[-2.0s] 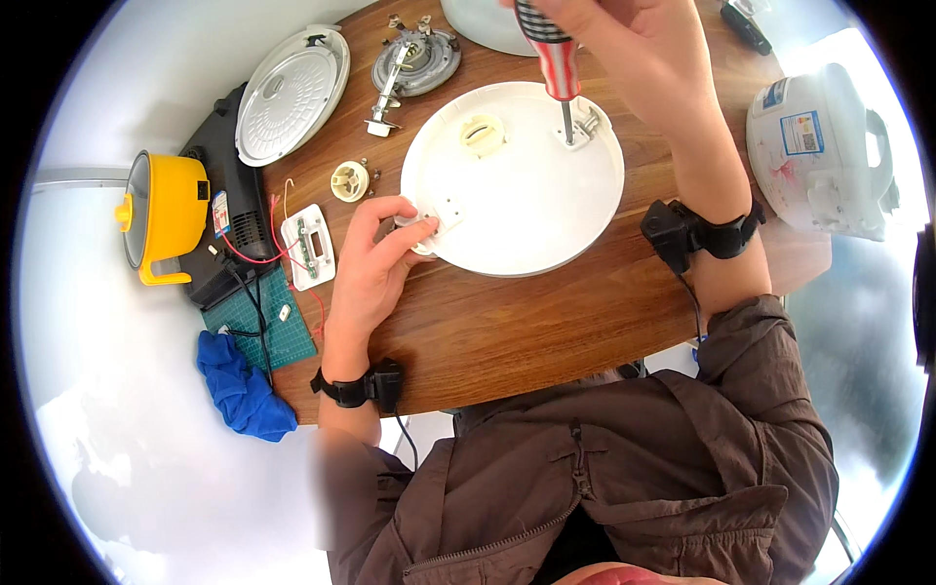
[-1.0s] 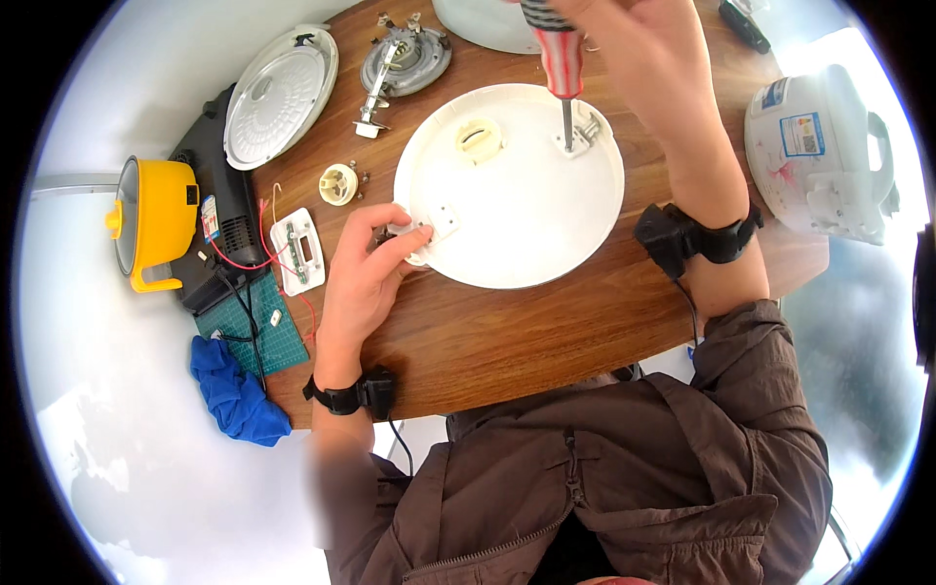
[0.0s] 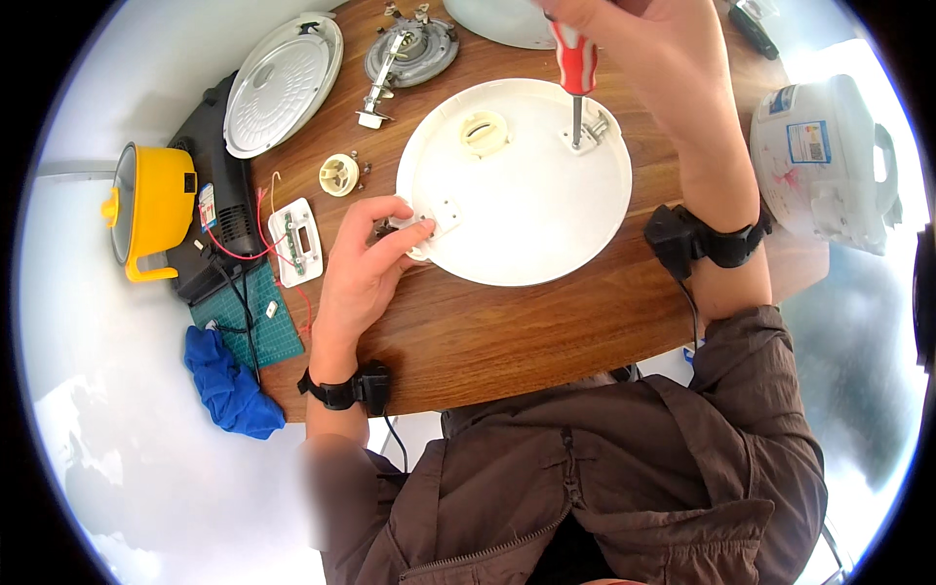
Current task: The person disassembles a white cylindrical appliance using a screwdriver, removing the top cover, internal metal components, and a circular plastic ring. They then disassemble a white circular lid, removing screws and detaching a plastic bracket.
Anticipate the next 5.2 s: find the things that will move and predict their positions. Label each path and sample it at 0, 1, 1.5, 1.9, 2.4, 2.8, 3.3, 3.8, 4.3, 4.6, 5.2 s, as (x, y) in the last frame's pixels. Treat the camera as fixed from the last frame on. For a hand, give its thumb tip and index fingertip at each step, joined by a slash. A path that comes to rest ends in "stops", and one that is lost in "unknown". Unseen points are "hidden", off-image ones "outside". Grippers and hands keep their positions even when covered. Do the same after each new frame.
flag-pattern screwdriver: (576, 67) (597, 38) (585, 35) (487, 123) (670, 22) (681, 72) (598, 213) (538, 182) (554, 103) (541, 96) hidden
white round plastic lid: (515, 181) (515, 181) (515, 181) (515, 181) (515, 181) (515, 181) (513, 170) (445, 137) (482, 127) (494, 140) (522, 95)
white curved plastic handle: hidden hidden hidden hidden hidden hidden hidden (394, 175) (373, 129) (372, 117) (343, 202)
small metal screw: (575, 148) (570, 121) (484, 167) (421, 258) hidden hidden hidden hidden hidden hidden hidden
left hand: (410, 254)/(433, 222) (415, 258)/(427, 226) (438, 277)/(423, 216) (444, 272)/(430, 235) (363, 216)/(355, 205) (375, 221)/(368, 208) (378, 217)/(370, 203) (371, 213)/(362, 192) (419, 202)/(345, 124) (448, 132)/(378, 100) (327, 106)/(330, 120)

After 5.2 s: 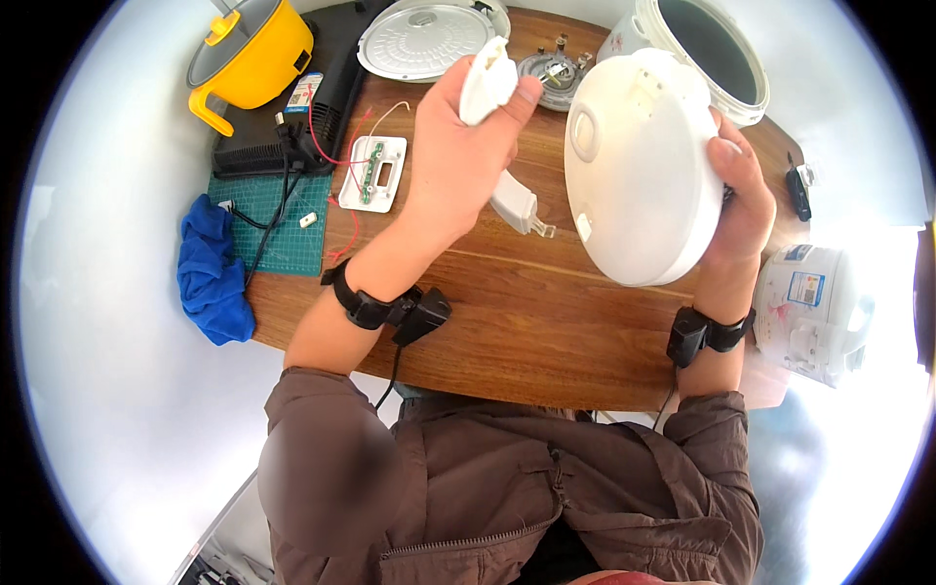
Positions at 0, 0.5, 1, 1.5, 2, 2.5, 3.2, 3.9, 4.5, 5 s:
flag-pattern screwdriver: hidden hidden hidden hidden hidden hidden (602, 260) (637, 209) (740, 165) (600, 222)
white round plastic lid: (643, 167) (674, 169) (701, 175) (722, 175) (727, 170) (739, 168) (599, 180) stops
white curved plastic handle: (494, 161) (489, 182) (503, 202) (564, 270) (521, 253) (509, 212) (479, 179) (466, 173) stops
left hand: (539, 87)/(524, 96) (515, 75)/(520, 103) (573, 159)/(567, 156) (572, 290)/(583, 256) (565, 278)/(594, 266) (545, 219)/(564, 196) (504, 147)/(485, 123) (486, 143)/(479, 71) (598, 321)/(619, 291) (606, 354)/(600, 351)
right hand: (716, 136)/(688, 127) (798, 158)/(747, 123) (816, 165)/(784, 156) (828, 179)/(802, 165) (829, 177)/(810, 182) (803, 259)/(798, 198) (600, 263)/(601, 256) (612, 227)/(618, 196) (701, 154)/(710, 139) (581, 218)/(579, 206)

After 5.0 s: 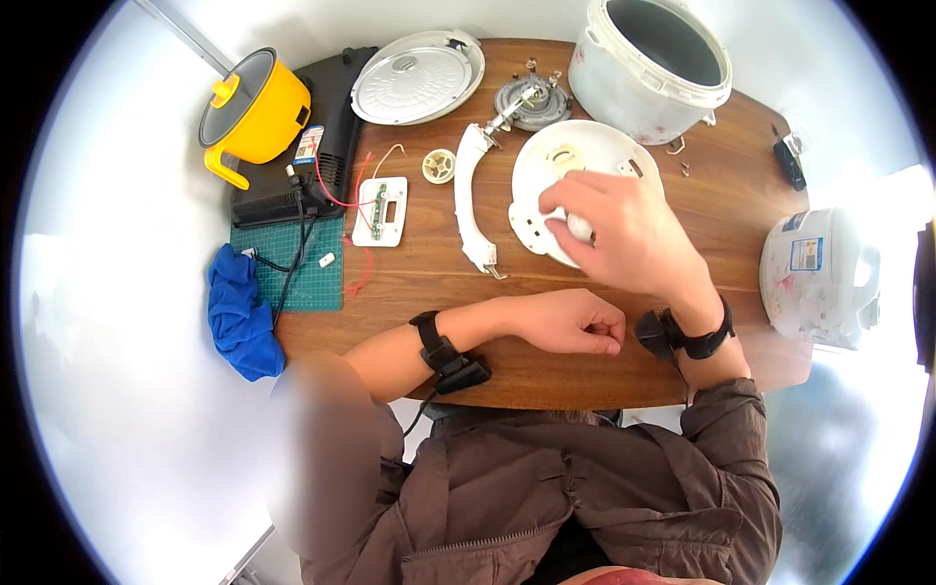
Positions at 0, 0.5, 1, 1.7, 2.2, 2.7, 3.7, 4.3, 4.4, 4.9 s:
flag-pattern screwdriver: (581, 225) (648, 159) (627, 160) (698, 101) (724, 165) (707, 175) stops
right hand: (563, 225)/(559, 214) (635, 174)/(641, 117) (647, 133)/(696, 125) (733, 124)/(694, 104) (742, 189)/(718, 176) (725, 192)/(703, 183) (721, 193)/(690, 173) (723, 195)/(694, 187) (719, 194)/(687, 174) (722, 194)/(692, 170)

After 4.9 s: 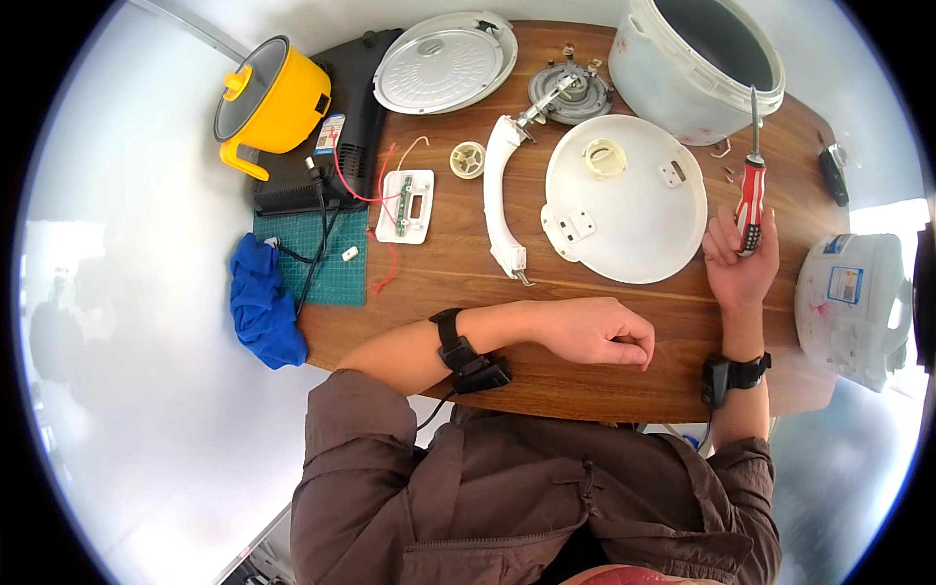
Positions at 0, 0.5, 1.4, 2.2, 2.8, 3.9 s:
left hand: (642, 362)/(638, 365) (643, 362)/(640, 366) (642, 362)/(639, 364) (651, 359)/(650, 362) (651, 362)/(649, 364) (617, 337)/(618, 335)
right hand: (767, 208)/(737, 179) (768, 206)/(744, 198) (769, 205)/(745, 209) (772, 207)/(743, 170) (775, 208)/(744, 171) (774, 200)/(751, 185)

